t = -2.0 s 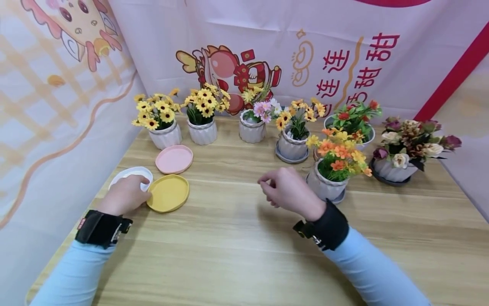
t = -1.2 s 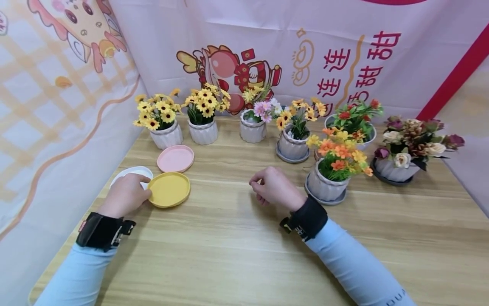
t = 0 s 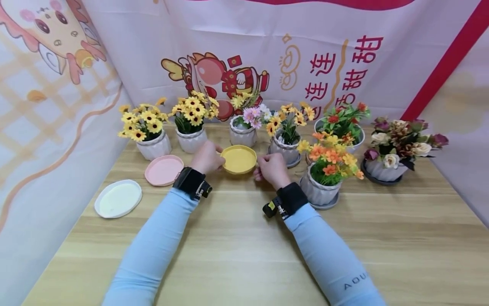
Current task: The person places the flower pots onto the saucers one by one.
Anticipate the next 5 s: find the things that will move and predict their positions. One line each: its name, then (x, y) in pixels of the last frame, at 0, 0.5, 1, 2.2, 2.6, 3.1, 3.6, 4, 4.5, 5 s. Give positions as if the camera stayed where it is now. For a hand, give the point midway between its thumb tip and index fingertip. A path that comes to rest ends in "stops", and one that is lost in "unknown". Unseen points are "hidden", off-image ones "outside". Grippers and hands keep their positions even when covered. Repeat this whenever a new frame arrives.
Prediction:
white pot of pink and pale yellow flowers: (244, 130) (244, 130) (244, 130) (245, 131) (245, 128) (232, 131) (228, 143) (237, 149) (240, 150) (241, 149)
left hand: (218, 157) (219, 159) (220, 151) (232, 129) (233, 121) (217, 127) (214, 139) (223, 145) (226, 145) (229, 146)

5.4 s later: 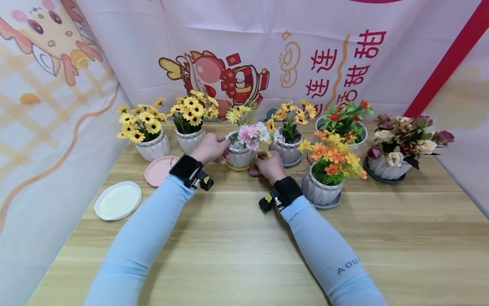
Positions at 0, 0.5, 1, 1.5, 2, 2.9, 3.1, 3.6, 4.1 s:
pink saucer: (160, 171) (160, 171) (160, 171) (154, 179) (159, 178) (188, 174) (189, 172) stops
left hand: (227, 145) (187, 152) (143, 166) (143, 178) (149, 175) (178, 171) (178, 167) (178, 133) (181, 138)
right hand: (250, 158) (252, 162) (245, 175) (230, 189) (227, 185) (207, 172) (208, 170) (207, 165) (207, 166)

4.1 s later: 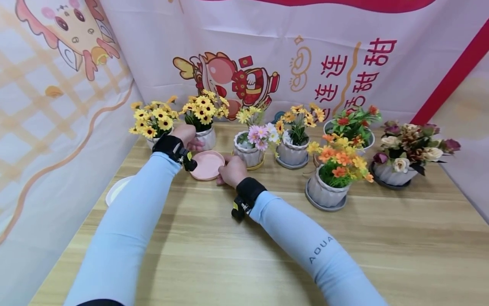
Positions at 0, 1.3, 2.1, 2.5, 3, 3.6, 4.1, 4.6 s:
white saucer: (119, 191) (119, 191) (119, 191) (119, 191) (119, 191) (119, 191) (119, 191) (130, 196)
white pot of yellow sunflowers: (202, 127) (203, 125) (205, 145) stops
left hand: (191, 136) (192, 126) (191, 146) (192, 144) (193, 146) (184, 151) (135, 163) (111, 190)
right hand: (216, 164) (217, 163) (218, 161) (218, 160) (214, 157) (216, 161) (223, 169) (227, 178)

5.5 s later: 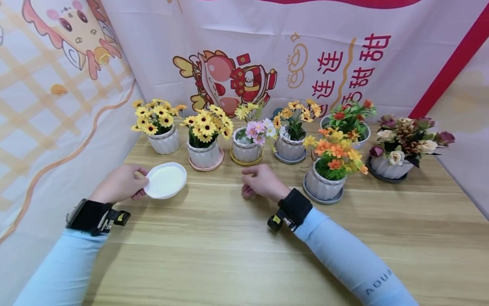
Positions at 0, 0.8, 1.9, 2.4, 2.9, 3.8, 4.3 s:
white saucer: (165, 180) (215, 179) (255, 185) (258, 189) (257, 190) (255, 192) (254, 193)
left hand: (145, 180) (191, 174) (233, 180) (237, 184) (238, 185) (229, 169) (165, 132)
right hand: (239, 175) (248, 172) (263, 178) (265, 185) stops

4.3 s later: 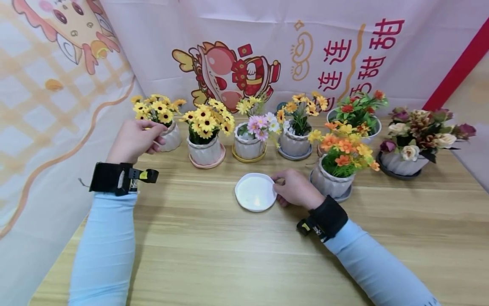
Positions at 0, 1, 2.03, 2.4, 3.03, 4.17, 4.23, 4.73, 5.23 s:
white pot of yellow sunflowers: (163, 126) (162, 127) (162, 128) (161, 130) (159, 131) (155, 134) (154, 134) (157, 140) hidden
left hand: (163, 129) (147, 128) (152, 130) (149, 134) (147, 134) (143, 136) (142, 136) (142, 142) unknown

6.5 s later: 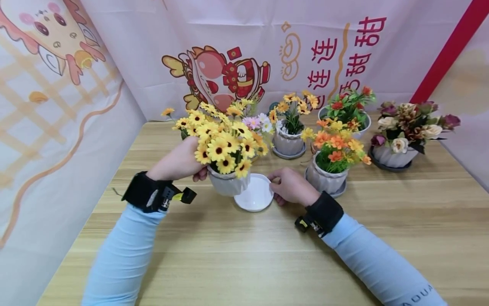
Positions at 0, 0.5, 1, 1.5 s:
white saucer: (254, 193) (253, 204) stops
white pot of yellow sunflowers: (228, 164) (251, 175) (253, 178) (254, 180)
left hand: (211, 160) (232, 168) (236, 174) (238, 176)

